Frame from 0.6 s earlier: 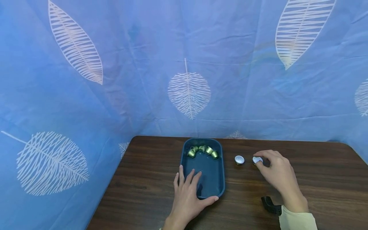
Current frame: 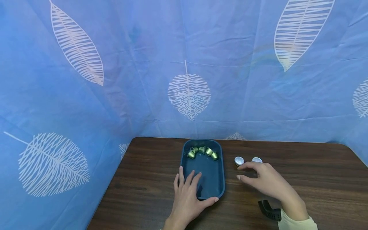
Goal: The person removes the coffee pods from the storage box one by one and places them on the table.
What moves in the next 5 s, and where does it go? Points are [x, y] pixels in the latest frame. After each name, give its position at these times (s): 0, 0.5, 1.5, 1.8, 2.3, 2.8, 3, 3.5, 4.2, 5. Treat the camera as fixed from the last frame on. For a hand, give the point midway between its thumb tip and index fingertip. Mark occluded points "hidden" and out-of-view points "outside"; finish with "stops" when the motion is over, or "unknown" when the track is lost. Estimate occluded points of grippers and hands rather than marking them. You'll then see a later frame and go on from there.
right hand: [241, 173] [235, 176] [217, 176] [215, 174] [214, 165] [212, 162] [212, 158] [210, 161] [213, 158] [213, 163]

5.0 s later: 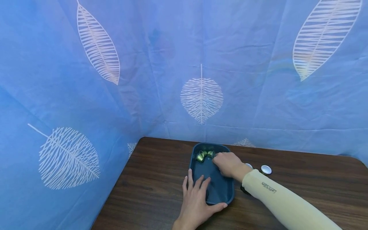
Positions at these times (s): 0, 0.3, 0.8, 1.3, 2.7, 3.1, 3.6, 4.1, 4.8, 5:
green coffee pod with silver lid: hidden [215, 155] [219, 159] [226, 166] [245, 194] [246, 194] [253, 196] [271, 199] [270, 186] [269, 184]
right hand: [221, 167] [224, 168] [227, 168] [232, 168] [246, 196] [247, 199] [253, 202] [271, 204] [271, 191] [270, 188]

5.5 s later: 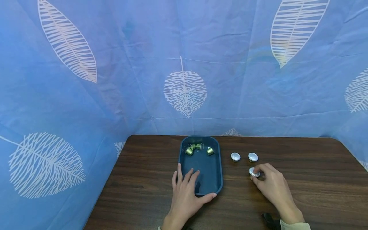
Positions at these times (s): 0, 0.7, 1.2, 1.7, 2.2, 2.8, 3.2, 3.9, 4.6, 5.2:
right hand: [257, 176] [260, 178] [258, 176] [247, 183] [244, 183] [236, 185] [226, 185] [213, 160] [208, 148] [207, 146]

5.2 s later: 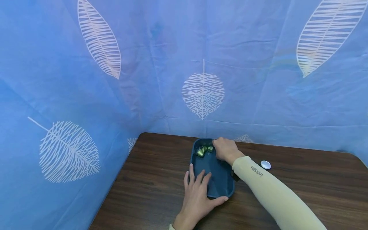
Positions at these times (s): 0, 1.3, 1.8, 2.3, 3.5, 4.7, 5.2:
green coffee pod with silver lid: hidden hidden hidden hidden hidden [224, 158] [225, 170]
right hand: [219, 150] [220, 153] [221, 153] [221, 155] [218, 160] [225, 163] [227, 171]

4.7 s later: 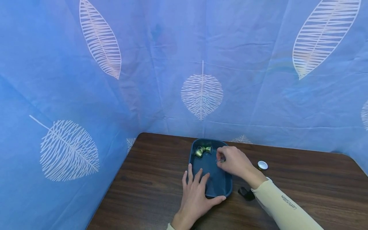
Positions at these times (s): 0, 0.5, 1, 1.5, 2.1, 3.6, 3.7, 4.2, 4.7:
green coffee pod with silver lid: [222, 158] [223, 169] [230, 177] [234, 181] [236, 183] [250, 183] [249, 183] [249, 179] [249, 176]
right hand: [223, 163] [225, 171] [231, 180] [234, 186] [237, 188] [251, 187] [251, 188] [250, 184] [250, 182]

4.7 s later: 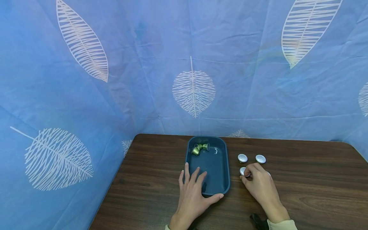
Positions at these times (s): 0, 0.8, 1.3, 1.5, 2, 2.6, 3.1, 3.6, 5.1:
right hand: [248, 177] [246, 175] [246, 176] [246, 176] [241, 179] [236, 181] [236, 183] [234, 185] [226, 184]

